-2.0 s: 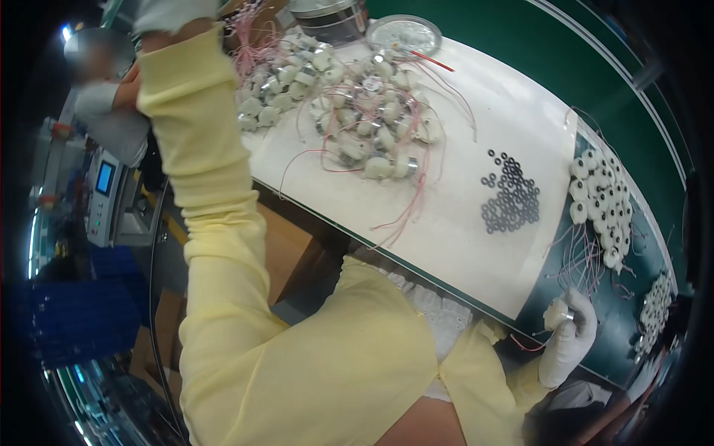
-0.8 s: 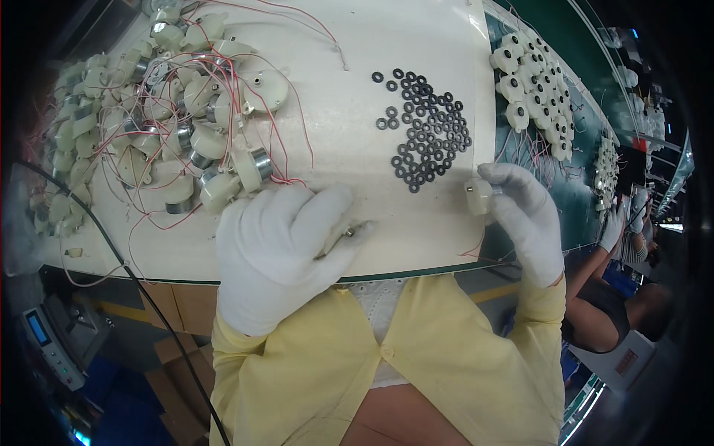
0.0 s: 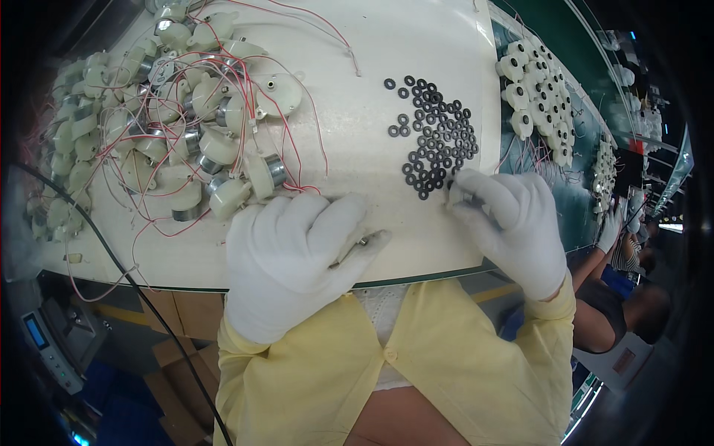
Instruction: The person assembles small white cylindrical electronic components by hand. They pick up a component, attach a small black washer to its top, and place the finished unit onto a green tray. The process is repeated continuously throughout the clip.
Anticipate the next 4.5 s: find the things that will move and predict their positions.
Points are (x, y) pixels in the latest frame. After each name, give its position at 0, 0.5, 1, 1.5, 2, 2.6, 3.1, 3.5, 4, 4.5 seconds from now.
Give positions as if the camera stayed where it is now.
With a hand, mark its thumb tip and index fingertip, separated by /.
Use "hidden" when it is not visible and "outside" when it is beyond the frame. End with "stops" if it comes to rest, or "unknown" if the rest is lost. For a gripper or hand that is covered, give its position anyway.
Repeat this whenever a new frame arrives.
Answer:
white cylindrical component with wires: (462, 196) (460, 213) (495, 191) (498, 200) (555, 147) (540, 139) stops
white cylindrical component with wires: (353, 244) (349, 244) (339, 241) (331, 238) (330, 237) (330, 236) (437, 232) (505, 230) (463, 210) (474, 182)
white cylindrical component with wires: (264, 174) (264, 174) (264, 174) (264, 174) (264, 174) (264, 174) (264, 174) (259, 166) (293, 173) (291, 172)
left hand: (365, 233)/(353, 212) (360, 234)/(350, 211) (336, 235)/(341, 204) (347, 230)/(346, 205) (348, 230)/(345, 206) (348, 231)/(347, 205) (457, 308)/(479, 242) (235, 171)/(222, 140) (298, 181)/(306, 141) (288, 182)/(280, 122)
right hand: (463, 207)/(466, 186) (467, 222)/(467, 203) (499, 180)/(502, 169) (467, 209)/(495, 184) (535, 153)/(551, 127) (532, 151)/(535, 132) (415, 328)/(453, 303) (479, 238)/(490, 174) (447, 224)/(462, 179) (466, 194)/(477, 161)

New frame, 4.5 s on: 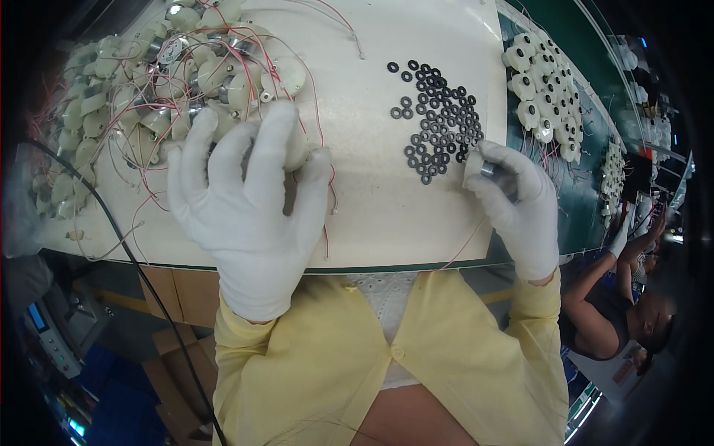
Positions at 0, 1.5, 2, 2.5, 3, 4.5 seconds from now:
white cylindrical component with wires: (480, 171) (487, 191) (473, 179) (490, 207) (484, 203) (478, 196)
white cylindrical component with wires: (292, 151) (303, 159) (294, 162) (280, 164) (320, 177) (326, 192)
left hand: (289, 160)/(283, 98) (315, 164)/(298, 115) (294, 156)/(287, 107) (282, 159)/(272, 111) (308, 174)/(312, 131) (326, 186)/(315, 156)
right hand: (471, 183)/(483, 150) (499, 177)/(496, 163) (472, 194)/(480, 165) (465, 221)/(485, 187) (476, 222)/(487, 188) (492, 209)/(475, 187)

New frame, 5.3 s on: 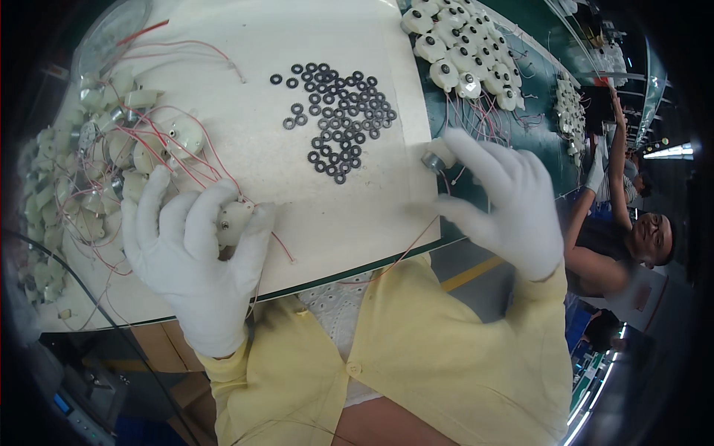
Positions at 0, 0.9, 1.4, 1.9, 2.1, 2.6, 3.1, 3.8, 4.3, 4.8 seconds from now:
white cylindrical component with wires: (440, 155) (429, 172) (496, 129) (485, 95) stops
white cylindrical component with wires: (234, 221) (231, 218) (220, 243) (203, 280) (234, 349) (392, 271) (488, 210) (393, 161) (383, 174) (406, 218)
white cylindrical component with wires: (184, 137) (184, 137) (184, 137) (184, 137) (184, 137) (184, 137) (196, 149) (302, 227) (290, 232) (290, 239)
left hand: (257, 211)/(228, 190) (242, 203)/(218, 186) (218, 219)/(192, 191) (220, 269)/(157, 245) (263, 348)/(191, 335) (416, 198)/(434, 163) (185, 151)/(177, 126) (291, 224)/(292, 198) (295, 236)/(280, 209) (282, 236)/(280, 201)
right hand: (443, 203)/(448, 153) (415, 204)/(442, 163) (486, 144)/(493, 113) (482, 117)/(493, 87) (503, 173)/(521, 125) (431, 169)/(327, 191) (526, 177)/(454, 194) (395, 173)/(389, 135) (366, 173)/(377, 152) (391, 223)/(406, 207)

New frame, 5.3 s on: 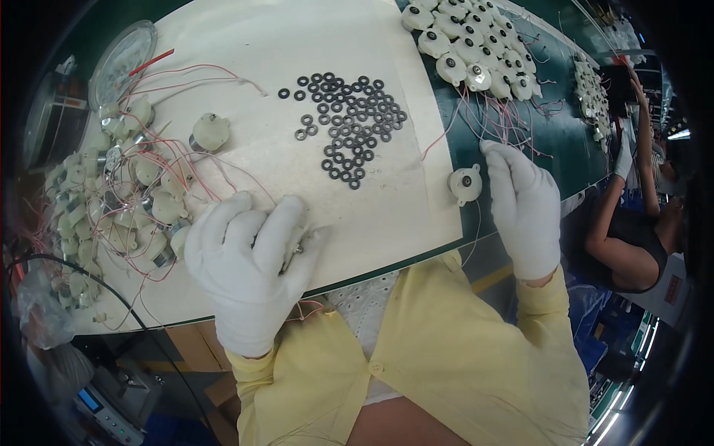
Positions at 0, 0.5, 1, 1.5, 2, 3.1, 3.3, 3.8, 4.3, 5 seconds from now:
white cylindrical component with wires: (465, 184) (529, 121) (515, 98) stops
white cylindrical component with wires: (295, 242) (289, 244) (270, 268) (256, 278) (256, 275) (513, 259) (488, 214) (442, 196) (398, 192) (386, 186)
white cylindrical component with wires: (210, 133) (210, 133) (210, 133) (210, 133) (210, 133) (213, 118) (235, 146) (296, 220) (303, 231) (309, 232)
left hand: (298, 234)/(295, 204) (301, 233)/(292, 201) (281, 254)/(256, 221) (251, 260)/(227, 223) (254, 262)/(230, 226) (219, 111)/(200, 105) (271, 147)/(256, 133) (288, 211)/(275, 197) (300, 229)/(287, 198) (307, 233)/(288, 200)
right hand: (488, 160)/(487, 147) (505, 124)/(523, 90) (516, 118)/(520, 110) (503, 109)/(517, 88) (506, 111)/(514, 102) (551, 235)/(486, 245) (529, 180)/(458, 174) (450, 173)/(415, 161) (412, 211)/(388, 161) (396, 211)/(380, 167)

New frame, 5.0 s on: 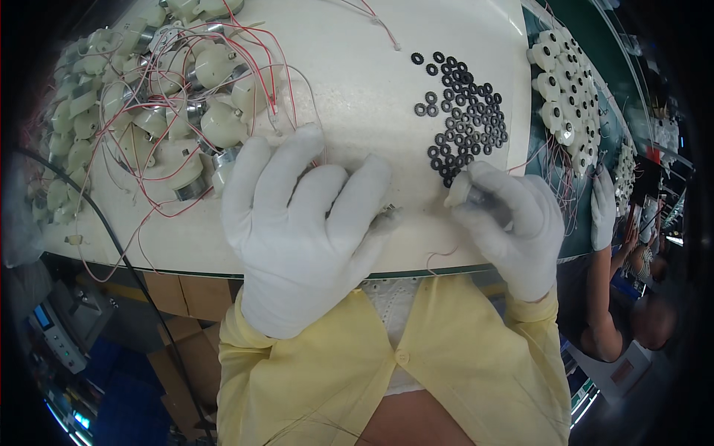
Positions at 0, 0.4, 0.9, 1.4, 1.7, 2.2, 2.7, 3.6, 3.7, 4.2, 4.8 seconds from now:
white cylindrical component with wires: (464, 192) (463, 210) (454, 219) (497, 207) (509, 229) (583, 179) stops
white cylindrical component with wires: (379, 211) (380, 212) (369, 205) (357, 197) (346, 196) (337, 200) (330, 250) (506, 260) (500, 259) (493, 269) (500, 217)
white cylindrical component with wires: hidden hidden hidden hidden hidden hidden hidden (212, 6) (212, 6) (232, 12) (294, 50)
left hand: (369, 209)/(375, 169) (371, 206)/(374, 169) (356, 199)/(372, 161) (349, 191)/(364, 157) (350, 195)/(359, 161) (334, 195)/(346, 156) (318, 253)/(331, 206) outside outside outside (293, 46)/(289, 26)
right hand: (457, 217)/(470, 174) (444, 220)/(467, 195) (444, 227)/(456, 209) (518, 210)/(536, 184) (484, 239)/(516, 198) (570, 187)/(584, 161) (613, 221)/(624, 202) (526, 188)/(481, 270) (516, 190)/(467, 268) (507, 202)/(450, 275) (492, 240)/(498, 188)

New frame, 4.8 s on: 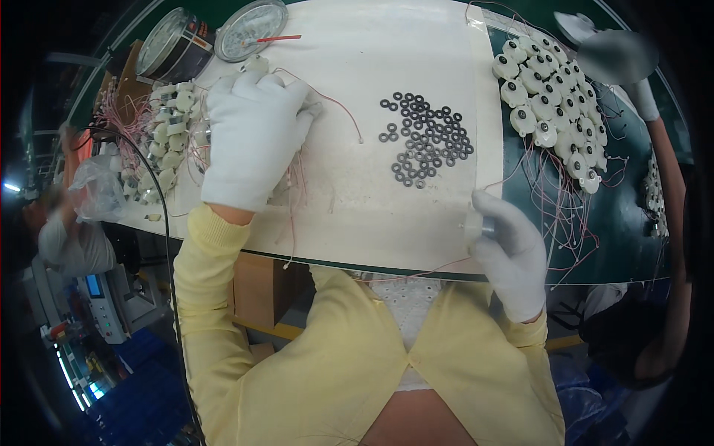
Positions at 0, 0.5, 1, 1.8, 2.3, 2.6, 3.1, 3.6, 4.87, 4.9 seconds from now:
white cylindrical component with wires: (477, 225) (468, 207) (451, 181) (465, 202) (480, 196) (487, 223) (569, 225) (604, 181) (599, 191) (600, 192)
white cylindrical component with wires: (311, 107) (323, 271) (365, 261) (365, 268) (353, 259) (346, 256) (331, 249) (326, 248) stops
left hand: (305, 106)/(300, 93) (331, 259)/(340, 236) (360, 246)/(361, 232) (362, 253)/(359, 237) (364, 244)/(354, 235) (352, 244)/(353, 232) (346, 239)/(354, 227) (339, 239)/(348, 223) stops
right hand: (469, 246)/(471, 198) (469, 219)/(467, 175) (457, 196)/(439, 159) (487, 215)/(460, 192) (508, 222)/(470, 202) (531, 279)/(515, 259) (546, 235)/(563, 200) (605, 198)/(610, 165) (608, 187)/(595, 196) (608, 188)/(595, 196)

